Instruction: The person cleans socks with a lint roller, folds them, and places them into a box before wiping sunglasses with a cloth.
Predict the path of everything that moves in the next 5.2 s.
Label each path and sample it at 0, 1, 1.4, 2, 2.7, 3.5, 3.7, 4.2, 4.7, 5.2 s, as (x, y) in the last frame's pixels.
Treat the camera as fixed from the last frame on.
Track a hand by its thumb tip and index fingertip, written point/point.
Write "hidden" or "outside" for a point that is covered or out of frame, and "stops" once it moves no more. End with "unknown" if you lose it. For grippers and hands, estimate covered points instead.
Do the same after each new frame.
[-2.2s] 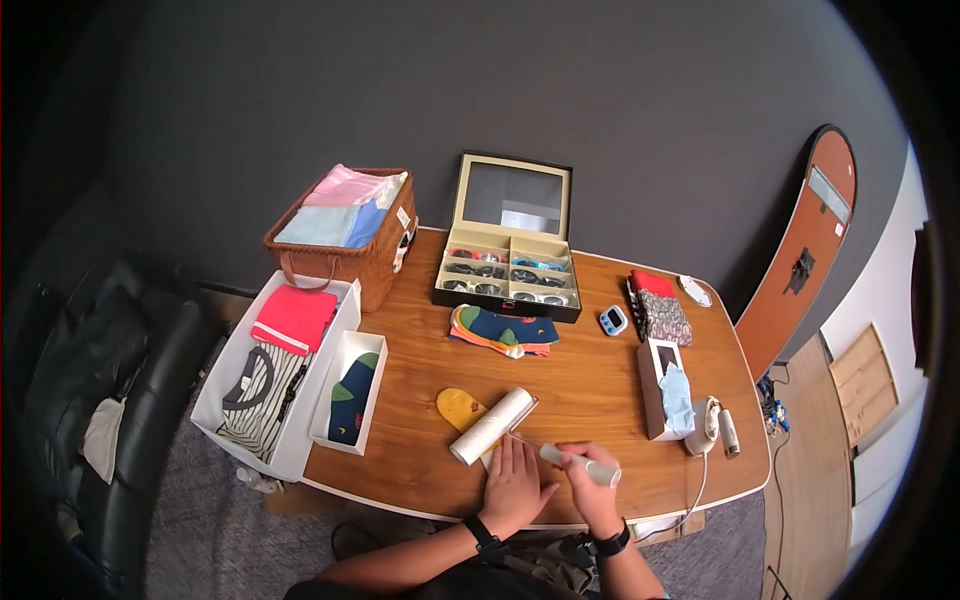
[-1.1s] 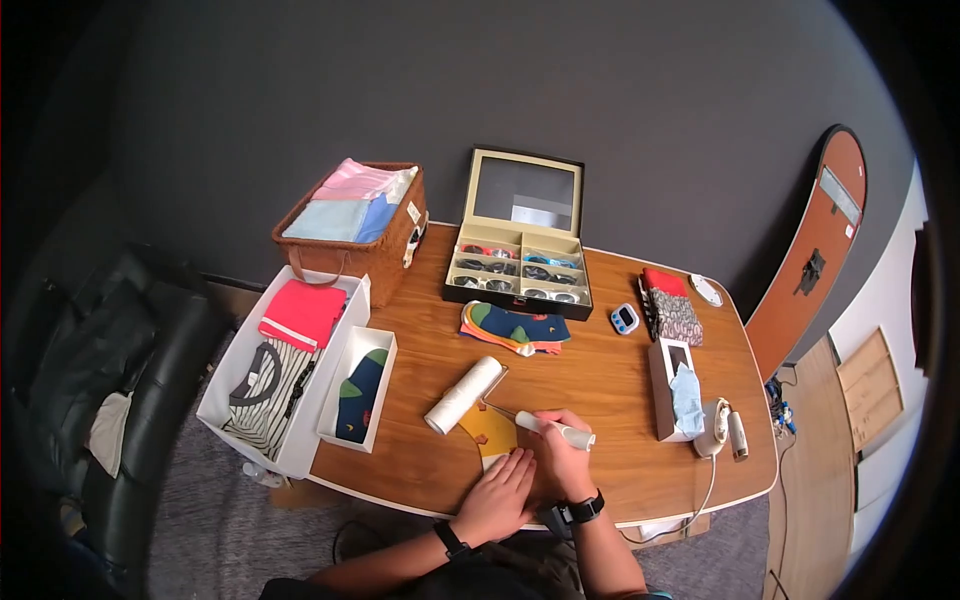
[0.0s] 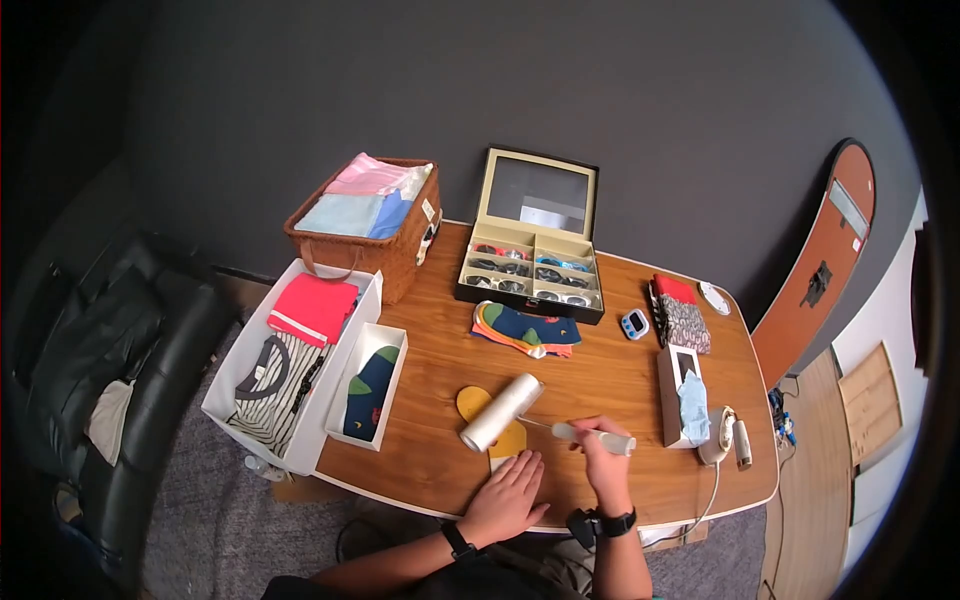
white lint roller: (501, 412) (499, 412) (504, 416) (505, 422) (500, 417) (506, 421) (476, 397) (480, 397) (516, 430) (493, 410)
yellow sock with cream and green cuff: (507, 436) (506, 435) (510, 439) (511, 443) (509, 440) (482, 416) (495, 430) (495, 430) (489, 418) (499, 433)
left hand: (548, 505)/(541, 465) (548, 503)/(540, 463) (550, 506)/(543, 464) (549, 510)/(542, 465) (549, 504)/(542, 465) (549, 504)/(542, 465) (550, 504)/(541, 464) (550, 503)/(540, 464) (548, 504)/(545, 472) (544, 508)/(548, 486)
right hand: (577, 428)/(569, 425) (575, 433)/(566, 430) (564, 440)/(561, 436) (567, 450)/(563, 446) (565, 446)/(559, 444) (584, 442)/(575, 441) (555, 437)/(547, 431) (551, 441)/(549, 438) (616, 489)/(619, 468) (558, 484)/(552, 455)

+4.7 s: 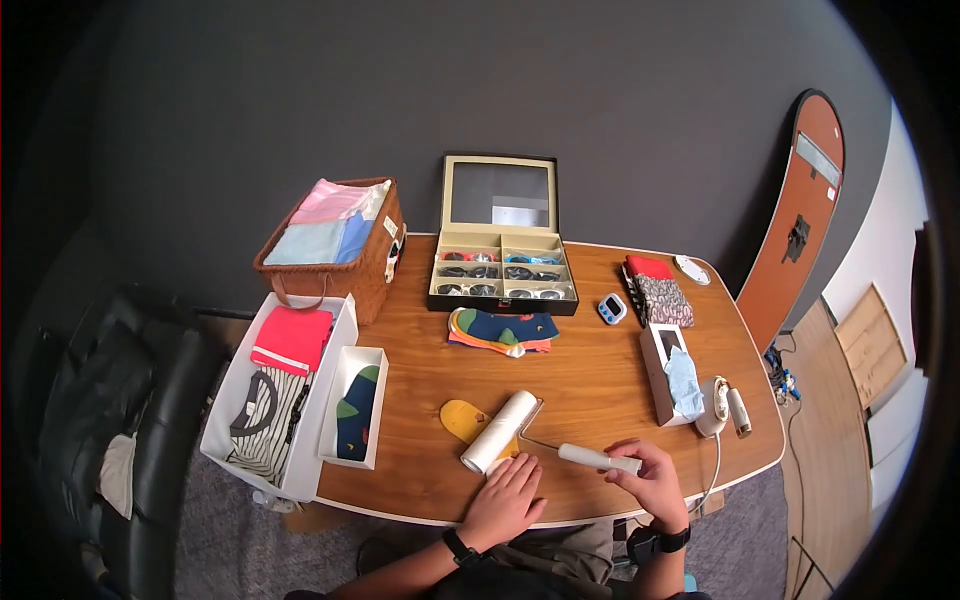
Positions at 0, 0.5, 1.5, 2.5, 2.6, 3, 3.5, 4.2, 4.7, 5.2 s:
white lint roller: (499, 432) (475, 415) (484, 426) (521, 450) (518, 444) (510, 405) (468, 434) (510, 446) stops
yellow sock with cream and green cuff: (474, 423) (487, 436) (491, 445) (488, 432) (484, 431) (458, 445) (445, 441) (468, 439) stops
left hand: (546, 500)/(538, 469) (543, 504)/(543, 483) (545, 503)/(547, 486) (478, 441)/(469, 418) (474, 444)/(460, 420) (442, 434)/(431, 419) (435, 448)/(442, 428) stops
right hand: (609, 477)/(609, 455) (551, 480)/(541, 452) (555, 488)/(541, 459) (593, 511)/(577, 485) (592, 505)/(576, 479) (594, 479)/(582, 451) (569, 470)/(553, 450) (602, 478)/(588, 454) stops

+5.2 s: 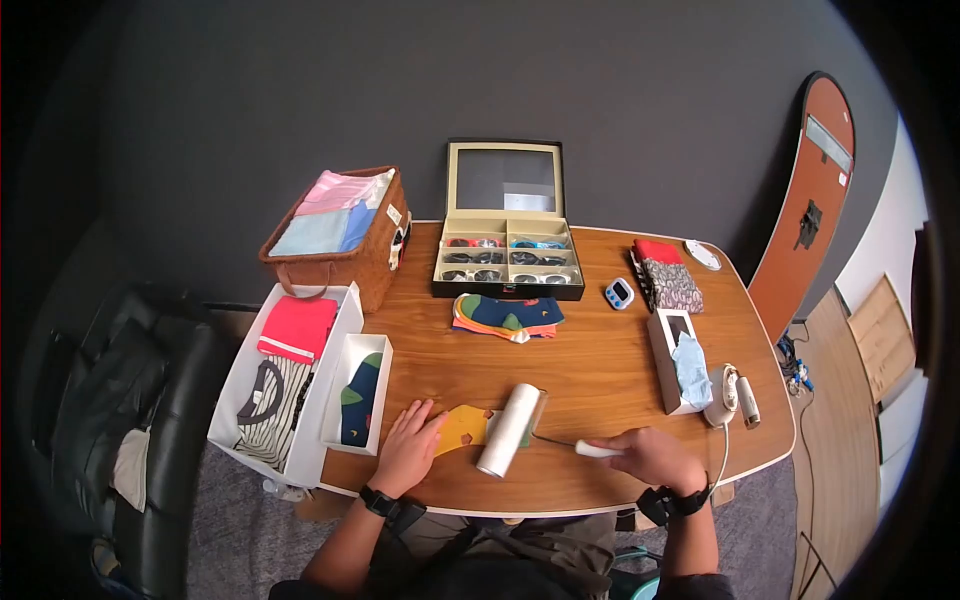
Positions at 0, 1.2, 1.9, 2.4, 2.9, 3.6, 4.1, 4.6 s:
white lint roller: (510, 430) (507, 426) (490, 420) (504, 425) (535, 434) (620, 337) stops
yellow sock with cream and green cuff: (468, 424) (450, 426) (455, 423) (462, 424) (470, 425) (471, 425) (475, 425) (492, 432)
left hand: (437, 435)/(442, 413) (428, 455)/(417, 452) (441, 447)/(443, 434) unknown
right hand: (602, 463)/(585, 439) (600, 469)/(591, 447) (588, 463)/(575, 438) (596, 458)/(582, 434) (628, 468)/(616, 445) (635, 411)/(643, 393) (629, 424)/(639, 401) (540, 442)/(542, 427)

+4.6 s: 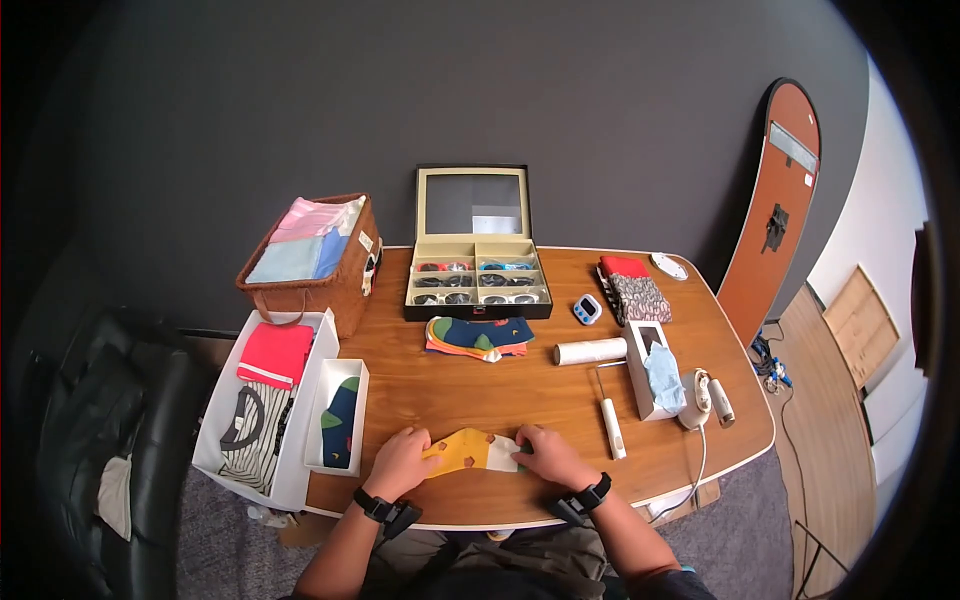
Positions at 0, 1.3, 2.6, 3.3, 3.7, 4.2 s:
yellow sock with cream and green cuff: (471, 449) (483, 327) stops
left hand: (433, 458)/(421, 446) (443, 325)/(435, 309) (472, 353)/(463, 327) unknown
right hand: (518, 455)/(519, 441) (527, 323)/(534, 310) (486, 354)/(486, 338) unknown

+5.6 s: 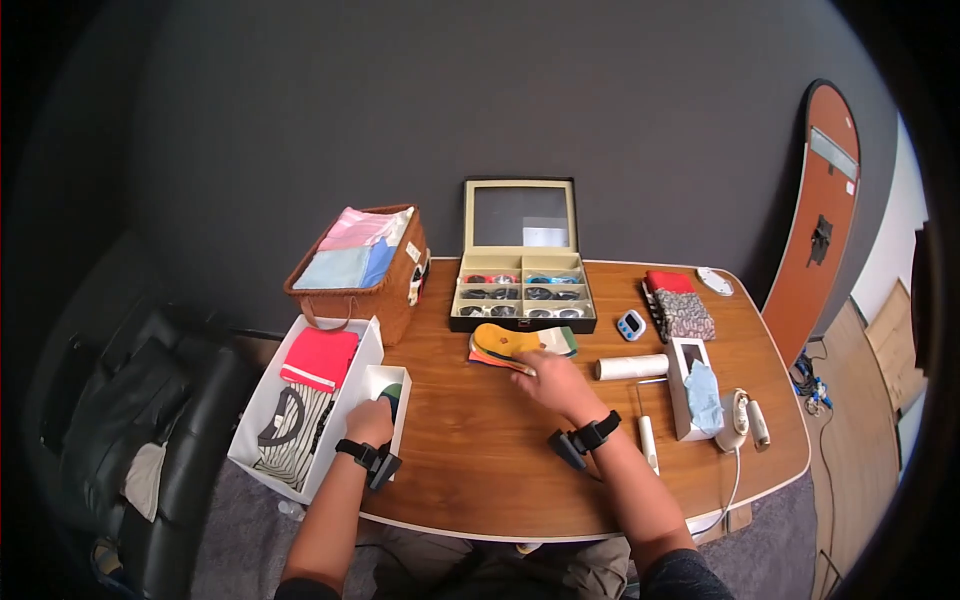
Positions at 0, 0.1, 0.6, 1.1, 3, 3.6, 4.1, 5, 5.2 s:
white lint roller: (631, 367) (631, 367) (631, 367) (631, 367) (631, 367) (631, 367) (628, 367) (526, 456) (522, 455)
navy sock with green toe and heel: (389, 402) (391, 400) (410, 381) (525, 451) (519, 441) (520, 443) (523, 444) (508, 439) (504, 438)
left hand: (383, 416)/(381, 413) (383, 416)/(381, 411) (413, 402)/(404, 392) (484, 448)/(476, 426) (486, 460)/(484, 456) (477, 460)/(476, 459) (523, 489)/(527, 459) (492, 461)/(496, 454) (490, 462)/(497, 455)
right hand: (516, 382)/(520, 355) (524, 413)/(528, 389) (522, 473)/(524, 435) (557, 457)/(565, 441) (524, 490)/(532, 456) (555, 478)/(562, 446) (653, 443)/(665, 439) (644, 445)/(643, 432) (643, 433)/(639, 442)

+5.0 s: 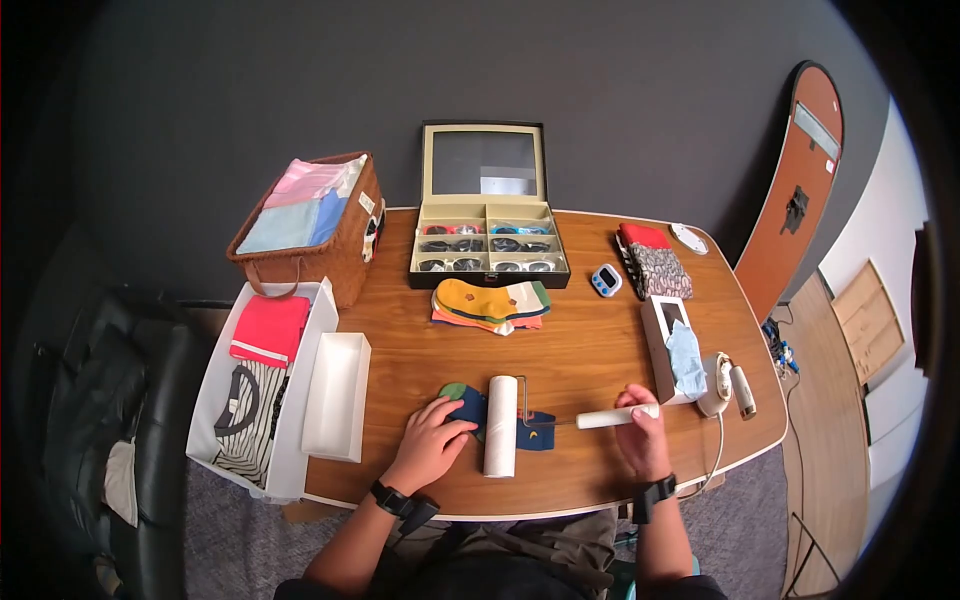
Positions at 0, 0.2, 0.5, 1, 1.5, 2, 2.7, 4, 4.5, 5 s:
white lint roller: (501, 426) (498, 426) (520, 429) (505, 427) (499, 429) (531, 437) (532, 439) (504, 438) (491, 438) (524, 449)
right hand: (632, 415)/(630, 400) (632, 403)/(628, 412) (650, 414)/(644, 428) (635, 427)/(634, 441) (627, 424)/(629, 440) (637, 427)/(642, 445) (640, 429)/(645, 448) (618, 425)/(625, 446) (608, 425)/(617, 446) (624, 425)/(634, 447)

